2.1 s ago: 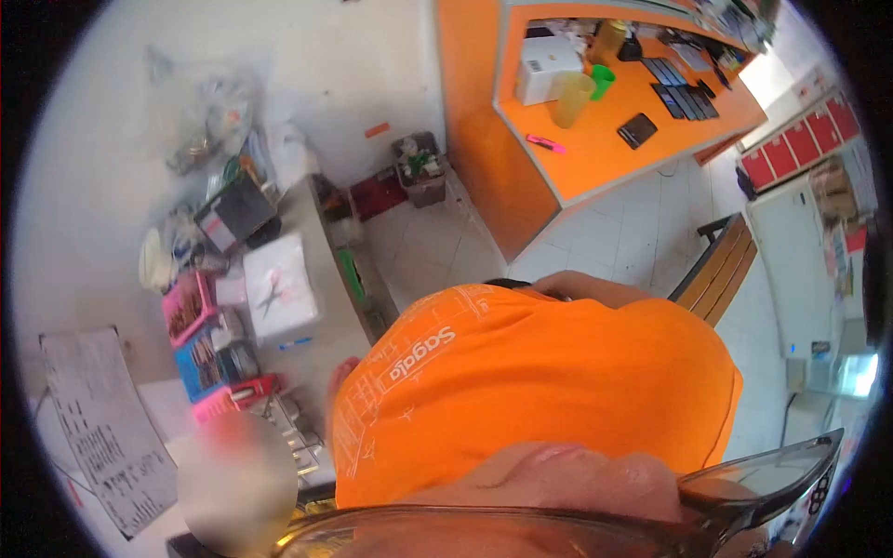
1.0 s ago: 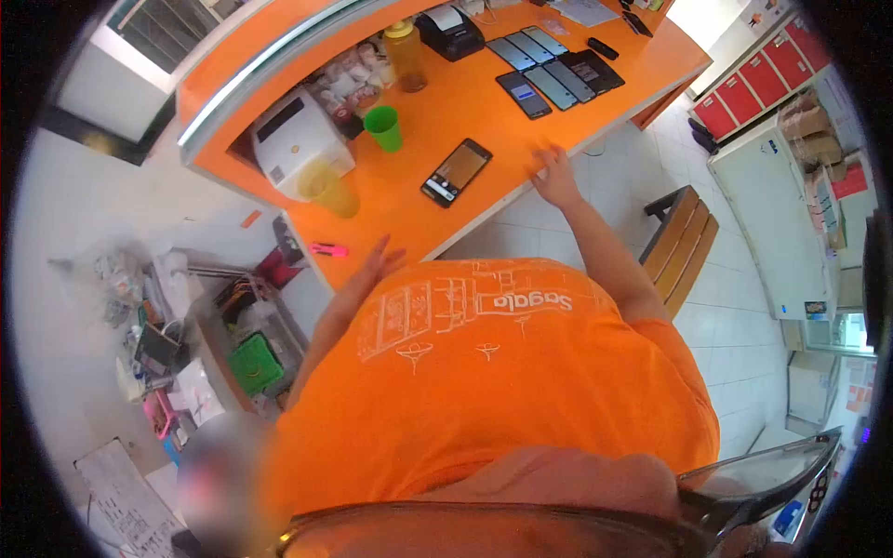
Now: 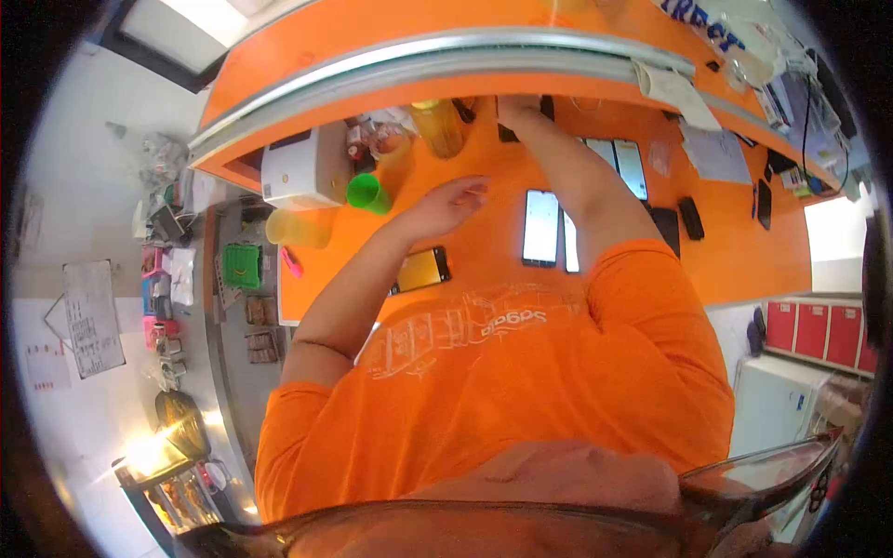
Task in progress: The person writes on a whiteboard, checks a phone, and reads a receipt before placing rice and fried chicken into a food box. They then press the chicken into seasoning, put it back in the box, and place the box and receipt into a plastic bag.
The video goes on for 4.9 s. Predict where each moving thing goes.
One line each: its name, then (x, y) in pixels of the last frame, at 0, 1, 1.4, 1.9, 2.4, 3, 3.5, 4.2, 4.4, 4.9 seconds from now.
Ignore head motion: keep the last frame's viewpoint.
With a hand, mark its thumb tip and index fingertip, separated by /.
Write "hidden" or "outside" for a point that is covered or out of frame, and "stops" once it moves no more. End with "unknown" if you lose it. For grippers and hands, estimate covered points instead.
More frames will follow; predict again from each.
short white order receipt: hidden (564, 208) (521, 251) (445, 252) (368, 226) (204, 339) (234, 494) outside outside (224, 544)
long white receipt: hidden (607, 227) (561, 253) (561, 258) (395, 160) (379, 105) (435, 102) hidden hidden hidden
left hand: (481, 203)/(485, 181) (587, 191)/(589, 170) (555, 236)/(543, 228) (480, 239)/(469, 239) (358, 217)/(361, 215) (175, 354)/(195, 318) (220, 531)/(213, 453) outside/(230, 556) outside (239, 552)/(220, 548)
right hand: (500, 111)/(505, 88) (605, 214)/(602, 200) (556, 215)/(553, 221) (531, 269)/(544, 250) (433, 146)/(429, 121) (392, 90)/(368, 68) (422, 84)/(440, 58) (292, 122)/(337, 85) (114, 433)/(101, 406) (118, 377)/(116, 365)

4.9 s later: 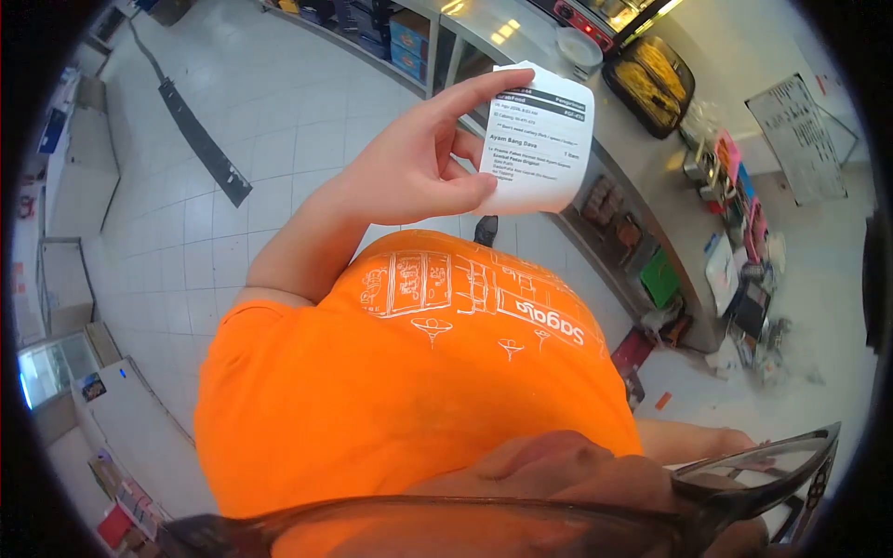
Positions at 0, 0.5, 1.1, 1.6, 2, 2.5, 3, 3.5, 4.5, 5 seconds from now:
short white order receipt: (537, 142) outside outside outside outside outside hidden hidden hidden hidden
left hand: (478, 179)/(529, 78) (530, 9)/outside outside outside outside (298, 64)/(296, 69) (238, 66)/(240, 71) (212, 43)/(213, 49) outside outside
right hand: (778, 447)/(776, 450) outside unknown

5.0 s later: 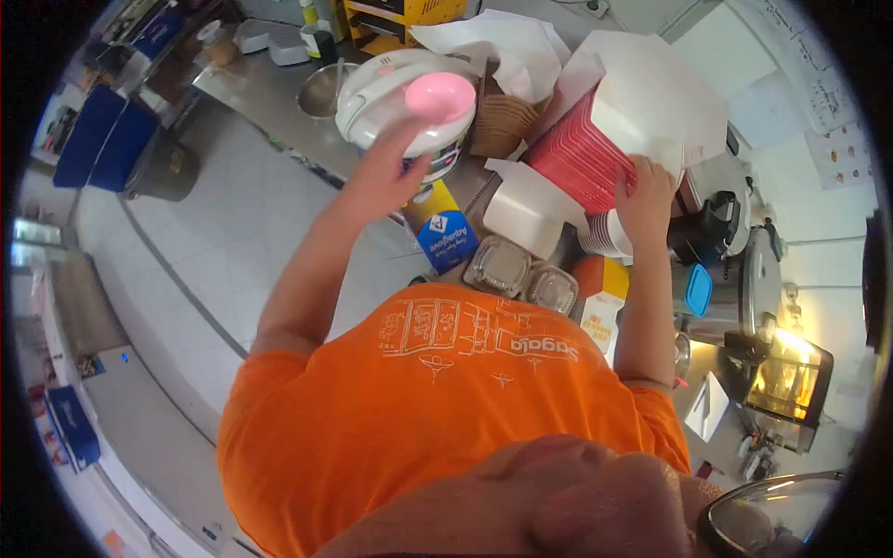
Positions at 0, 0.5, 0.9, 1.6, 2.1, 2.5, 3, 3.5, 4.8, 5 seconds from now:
tall stack of large red boxes: (607, 139) (621, 150) (628, 141) (613, 170) (602, 181) (614, 141) (653, 170) (692, 205) stops
stack of red and green food boxes: hidden (511, 48) (511, 48) (511, 48) (519, 42) outside (670, 164) (663, 337) (578, 381) (546, 372)
red food box with white interior: hidden hidden hidden hidden hidden hidden (689, 206) (669, 352) (697, 420) (695, 419)
white wrapping paper sheets: (500, 45) (530, 72) (513, 69) (507, 64) stops
left hand: (429, 158)/(435, 119) (525, 141)/(524, 124) (555, 116)/(552, 82) (483, 64)/(463, 66) (456, 35)/(454, 30) outside (641, 208)/(715, 74) (627, 376)/(706, 333) (553, 410)/(546, 334) (505, 431)/(441, 360)
right hand: (623, 174)/(631, 158) (619, 177)/(626, 172) (619, 173)/(625, 170) (615, 200)/(617, 183) (611, 215)/(616, 194) (625, 184)/(651, 154) (705, 274)/(692, 241) (655, 388)/(661, 387) (675, 410)/(682, 412) (692, 411)/(697, 416)

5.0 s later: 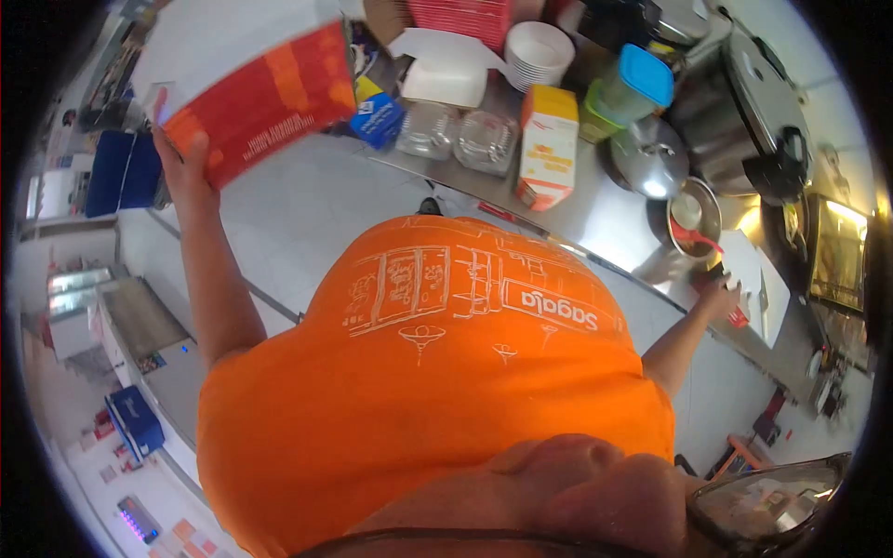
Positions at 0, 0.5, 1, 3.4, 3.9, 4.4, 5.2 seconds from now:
stack of red and green food boxes: (258, 91) outside outside hidden hidden hidden hidden
red food box with white interior: (739, 293) (752, 293) (752, 293) (752, 293) (752, 293) (752, 293) (774, 371)
steel rice cooker lid: (767, 105) (767, 105) (767, 105) hidden hidden (796, 158) (809, 146)
wrapped white rice portion: hidden hidden hidden hidden hidden (837, 305) (698, 490)
right hand: (727, 270)/(738, 281) (650, 327)/(656, 330) (546, 407)/(549, 411) unknown

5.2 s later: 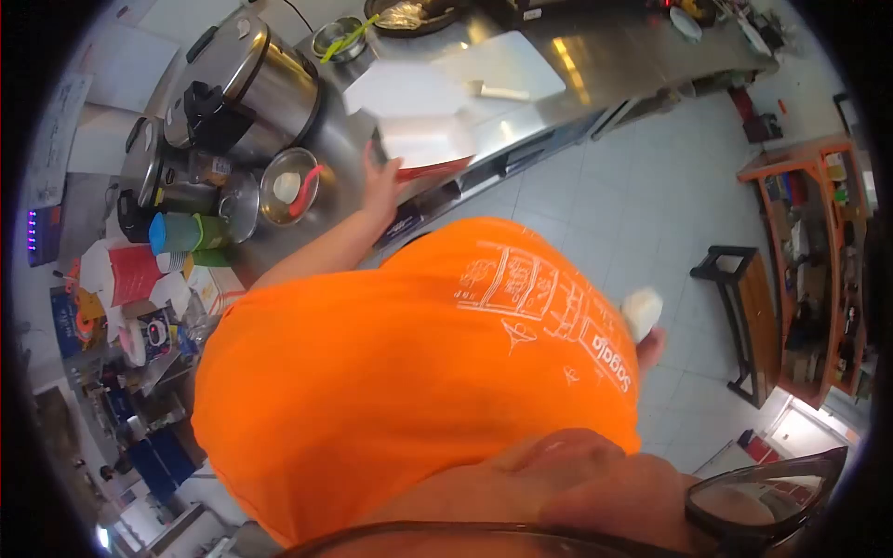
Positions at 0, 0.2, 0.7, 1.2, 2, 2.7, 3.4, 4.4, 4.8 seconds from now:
red food box with white interior: (421, 137) (537, 131) (577, 70) (602, 46) (609, 15) stops
wrapped white rice portion: (640, 312) (646, 205) (552, 66) (587, 43) hidden hidden (597, 37) stops
left hand: (398, 159)/(375, 144) (504, 152)/(483, 110) (542, 67)/(532, 51) (387, 29)/(384, 28) (650, 8)/(653, 3) (663, 18)/(659, 16) outside (592, 33)/(586, 30) (585, 52)/(578, 51)
right hand: (652, 329)/(641, 302) (666, 216)/(660, 186) (618, 73)/(629, 73) (633, 42)/(637, 49) outside outside outside outside outside

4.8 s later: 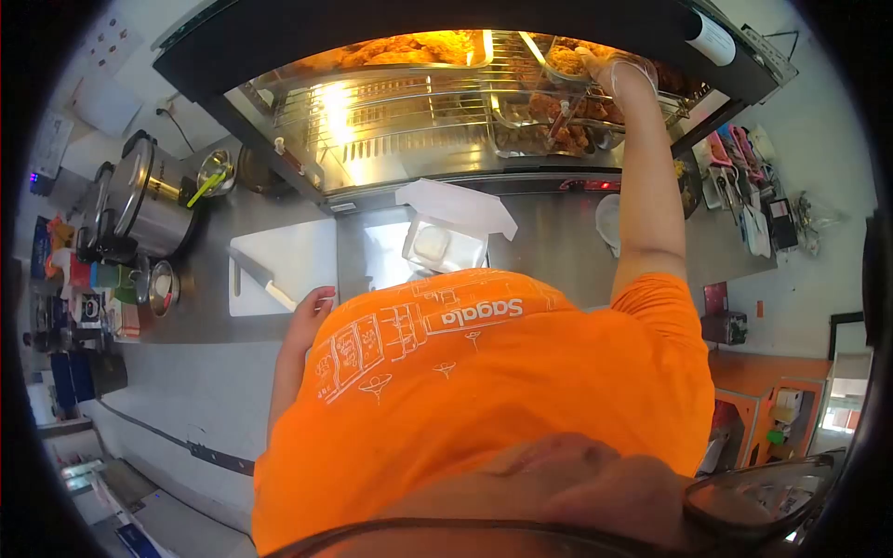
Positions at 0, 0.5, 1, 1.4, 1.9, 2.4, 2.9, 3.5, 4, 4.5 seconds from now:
piece of fried chicken: hidden hidden (548, 158) (268, 206) (250, 159) (250, 159) (250, 159) (250, 159) (250, 159) (235, 167)
black stone pestle: (278, 170) (278, 170) (278, 170) (278, 170) (270, 171) (218, 119) (220, 126) (256, 152) (243, 139) hidden
left hand: (328, 302)/(332, 292) (318, 320)/(320, 308) (238, 314)/(238, 307) (213, 301)/(207, 294) stops
right hand: (614, 67)/(619, 62) (622, 55)/(627, 45) (575, 163)/(573, 153) (265, 206)/(275, 188) (262, 164)/(284, 145) (224, 127)/(237, 107) (226, 141)/(241, 120) (263, 159)/(271, 134) (248, 143)/(254, 122) (234, 160)/(236, 151)

